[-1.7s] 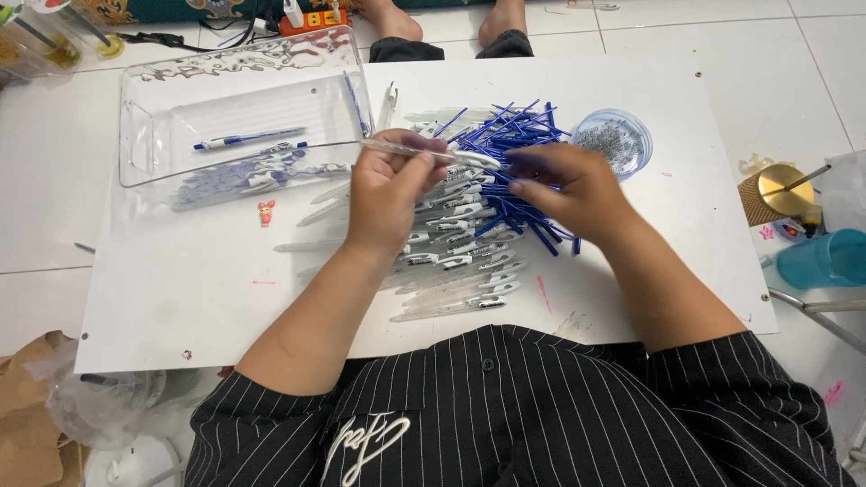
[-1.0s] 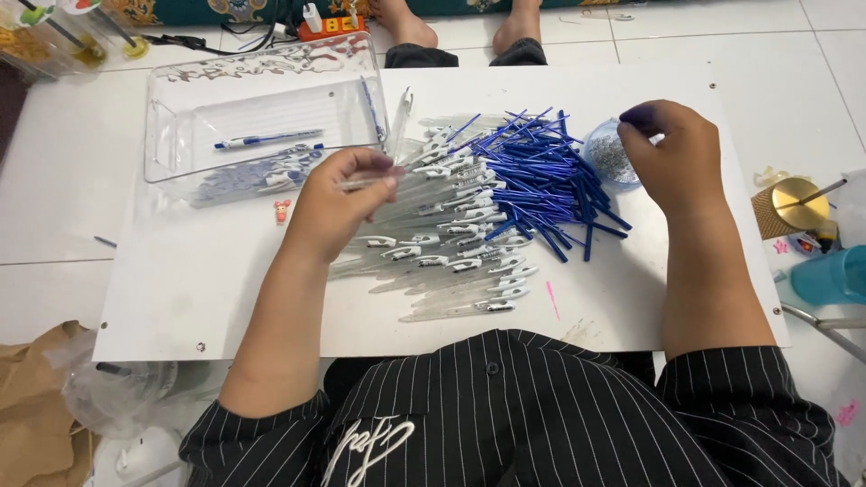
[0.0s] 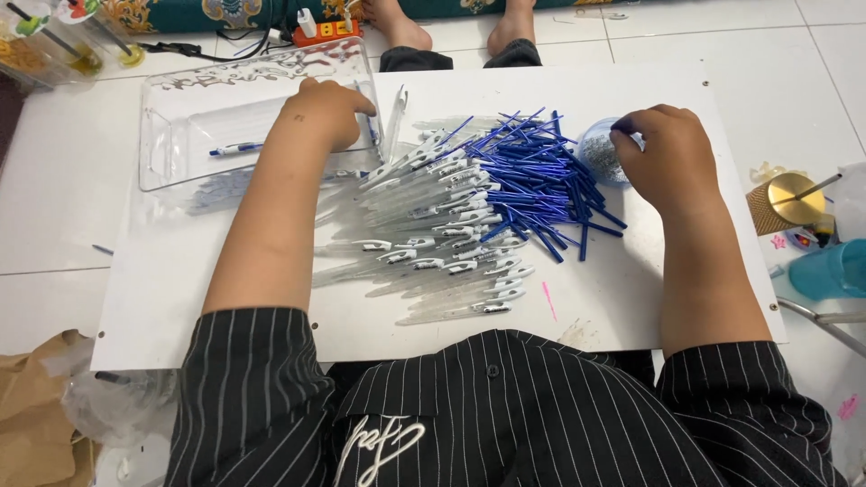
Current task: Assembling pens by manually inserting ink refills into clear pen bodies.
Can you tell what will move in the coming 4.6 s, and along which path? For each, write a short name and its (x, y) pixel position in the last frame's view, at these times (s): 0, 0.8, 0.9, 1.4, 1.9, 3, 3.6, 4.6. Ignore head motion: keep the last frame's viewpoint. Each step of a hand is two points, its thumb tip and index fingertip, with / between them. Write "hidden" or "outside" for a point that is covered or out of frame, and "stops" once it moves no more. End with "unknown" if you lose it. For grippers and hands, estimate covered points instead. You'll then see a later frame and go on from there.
clear pen with white clip: (367, 116) (466, 147) (492, 169) (478, 179) (473, 180) (461, 177) (461, 177) (445, 164)
blue ink refill: hidden hidden hidden (479, 179) (536, 179) hidden hidden hidden
left hand: (328, 121)/(380, 113) (436, 175)/(461, 141) (486, 188)/(490, 158) (476, 187)/(475, 175) (469, 186)/(468, 178) (454, 170)/(463, 174) (458, 168)/(462, 174) (449, 174)/(447, 165)
right hand: (618, 134)/(615, 129) (551, 172)/(543, 147) (548, 177)/(540, 160) (540, 177)/(534, 168) (557, 168)/(547, 185) (513, 193)/(505, 180) (510, 194)/(503, 185) (538, 166)/(538, 160)

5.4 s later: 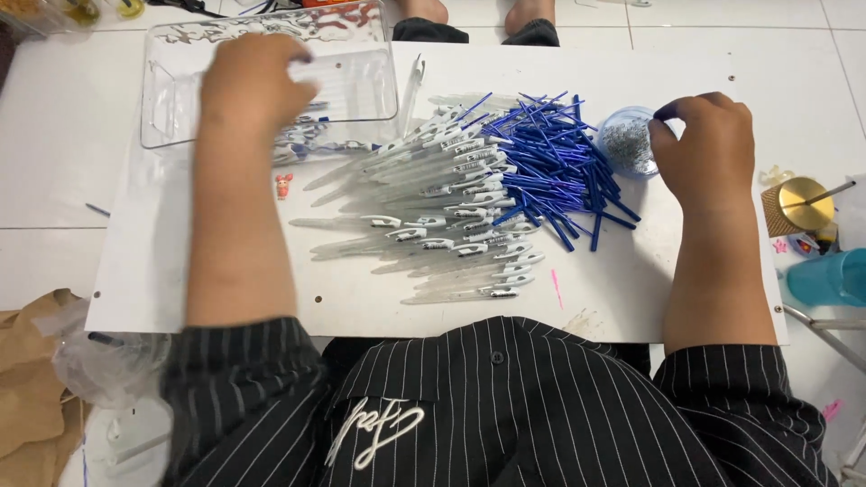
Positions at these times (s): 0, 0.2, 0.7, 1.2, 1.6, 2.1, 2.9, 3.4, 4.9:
clear pen with white clip: hidden hidden hidden (474, 103) (509, 164) (494, 159) (490, 155) (437, 115) (487, 166)
blue ink refill: hidden hidden hidden hidden (509, 164) (566, 154) hidden hidden hidden
left hand: (305, 85)/(309, 57) (255, 135)/(269, 115) (308, 130)/(313, 126) (452, 129)/(470, 111) (498, 175)/(510, 165) (482, 166)/(495, 156) (476, 164)/(490, 153) (426, 131)/(442, 118) (479, 159)/(493, 165)
right hand: (659, 123)/(660, 116) (658, 129)/(653, 122) (639, 130)/(640, 119) (625, 122)/(630, 108) (577, 158)/(572, 151) (612, 144)/(599, 155) (547, 162)/(543, 149) (600, 141)/(601, 132) (523, 191)/(515, 178)

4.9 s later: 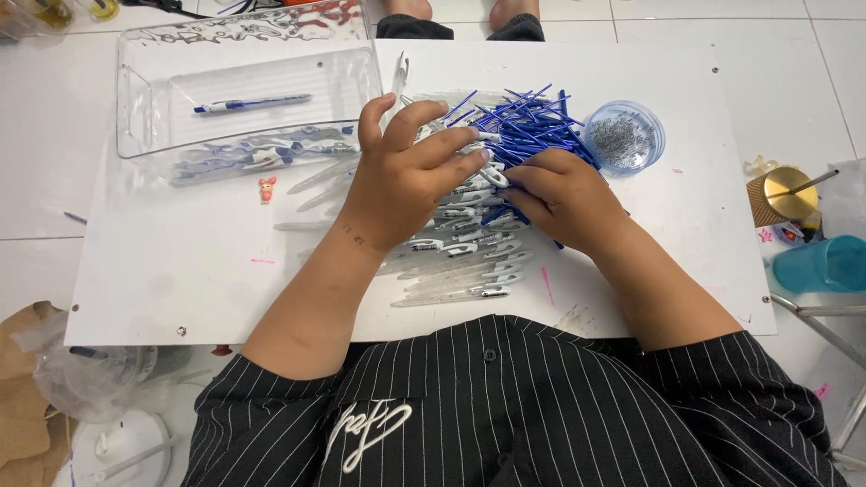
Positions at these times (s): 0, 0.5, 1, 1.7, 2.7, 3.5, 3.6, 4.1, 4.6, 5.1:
clear pen with white clip: (474, 162) (434, 133) hidden hidden hidden hidden hidden hidden hidden hidden
clear pen with white clip: (252, 103) (252, 103) (252, 103) (254, 10) (449, 154) (359, 110) (346, 107) (390, 127) (358, 116) (449, 160)
blue ink refill: hidden hidden hidden hidden (464, 159) (582, 176) (581, 176) hidden hidden hidden
left hand: (465, 156)/(479, 162) (417, 150)/(425, 144) (353, 94)/(354, 82) (268, 34)/outside (472, 162)/(482, 146) (375, 112)/(381, 103) (360, 109)/(364, 98) (411, 127)/(415, 120) (379, 114)/(383, 105) (473, 166)/(484, 152)
right hand: (511, 187)/(502, 174) (573, 143)/(574, 132) (610, 139)/(618, 147) (598, 121)/(596, 114) (550, 164)/(538, 169) (580, 144)/(571, 147) (582, 144)/(573, 146) (544, 157)/(541, 125) (559, 153)/(554, 136) (522, 179)/(512, 166)

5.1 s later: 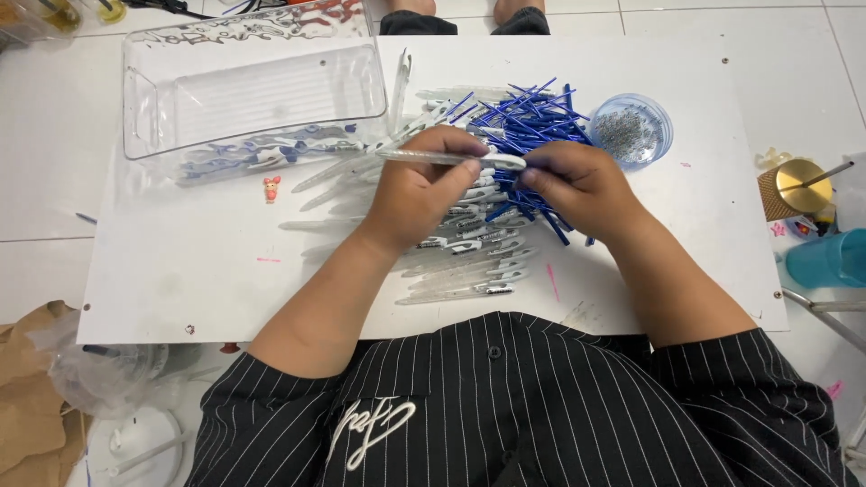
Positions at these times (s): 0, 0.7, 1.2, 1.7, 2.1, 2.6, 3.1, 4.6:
clear pen with white clip: hidden hidden hidden hidden (397, 67) (479, 149) (439, 122) (464, 147)
blue ink refill: hidden hidden hidden hidden (397, 67) (484, 150) (560, 115) hidden
left hand: (476, 164)/(488, 149) (394, 166)/(428, 168) (281, 97)/(294, 83) (285, 139)/(286, 129) (353, 88)/(355, 74) (446, 152)/(452, 148) (409, 131)/(410, 130) (430, 137)/(452, 144)
right hand: (527, 176)/(516, 163) (619, 132)/(618, 117) (633, 112)/(636, 100) (622, 121)/(621, 114) (581, 124)/(576, 113) (563, 153)/(552, 155) (630, 101)/(616, 135) (532, 175)/(513, 152)

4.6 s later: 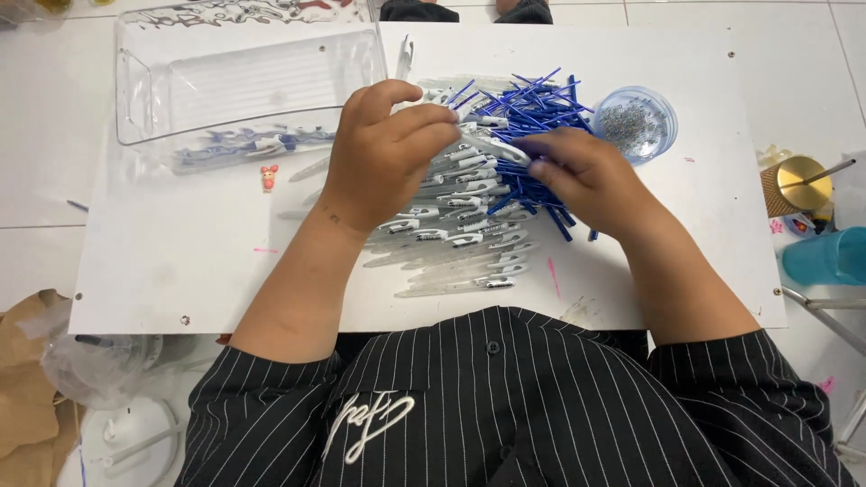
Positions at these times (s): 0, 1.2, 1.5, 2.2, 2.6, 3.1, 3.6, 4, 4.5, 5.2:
clear pen with white clip: (467, 137) (436, 140) hidden hidden hidden hidden hidden hidden hidden hidden
clear pen with white clip: hidden hidden hidden hidden (292, 101) (488, 146) (489, 165) (433, 125) (467, 159) (419, 107)
blue ink refill: hidden hidden hidden hidden hidden (488, 146) (489, 165) (553, 123) hidden hidden
left hand: (433, 126)/(455, 133) (414, 138)/(419, 128) (399, 162)/(402, 152) (254, 143)/(255, 116) (290, 109)/(289, 104) (475, 160)/(481, 146) (475, 173)/(489, 163) (420, 143)/(423, 132) (463, 154)/(467, 157) (414, 111)/(420, 101)
right hand: (534, 167)/(516, 143) (569, 142)/(565, 135) (619, 122)/(622, 138) (624, 123)/(626, 124) (613, 124)/(613, 119) (578, 141)/(577, 124) (554, 150)/(542, 167) (604, 124)/(601, 147) (525, 176)/(524, 147) (580, 141)/(574, 130)

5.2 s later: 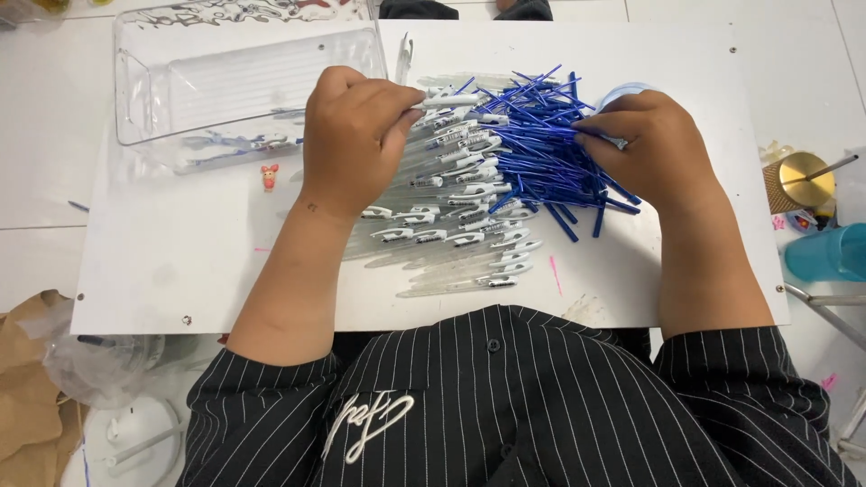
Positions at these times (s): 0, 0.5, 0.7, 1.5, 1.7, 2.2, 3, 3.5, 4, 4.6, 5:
clear pen with white clip: (419, 103) (475, 151) (457, 134) hidden hidden hidden hidden hidden hidden hidden hidden
clear pen with white clip: (325, 116) (325, 116) (325, 116) (325, 116) (328, 118) (381, 123) (493, 134) (440, 98) (445, 102) (415, 89) (407, 82)
blue ink refill: hidden hidden hidden hidden hidden hidden (498, 134) (548, 102) hidden hidden hidden
left hand: (414, 108)/(421, 97) (469, 145)/(473, 145) (452, 141)/(455, 134) (319, 81)/(319, 57) (309, 129)/(318, 104) (215, 44)/(249, 42) (450, 140)/(482, 134) (392, 105)/(429, 93) (396, 107)/(435, 95) (369, 90)/(407, 75) (355, 90)/(400, 68)
right hand: (581, 136)/(576, 126) (539, 159)/(533, 133) (553, 144)/(547, 132) (627, 111)/(633, 111) (624, 110)/(629, 110) (638, 94)/(640, 91) (576, 126)/(566, 130) (610, 103)/(602, 107) (552, 142)/(554, 121) (568, 127)/(561, 119) (586, 127)/(580, 111)

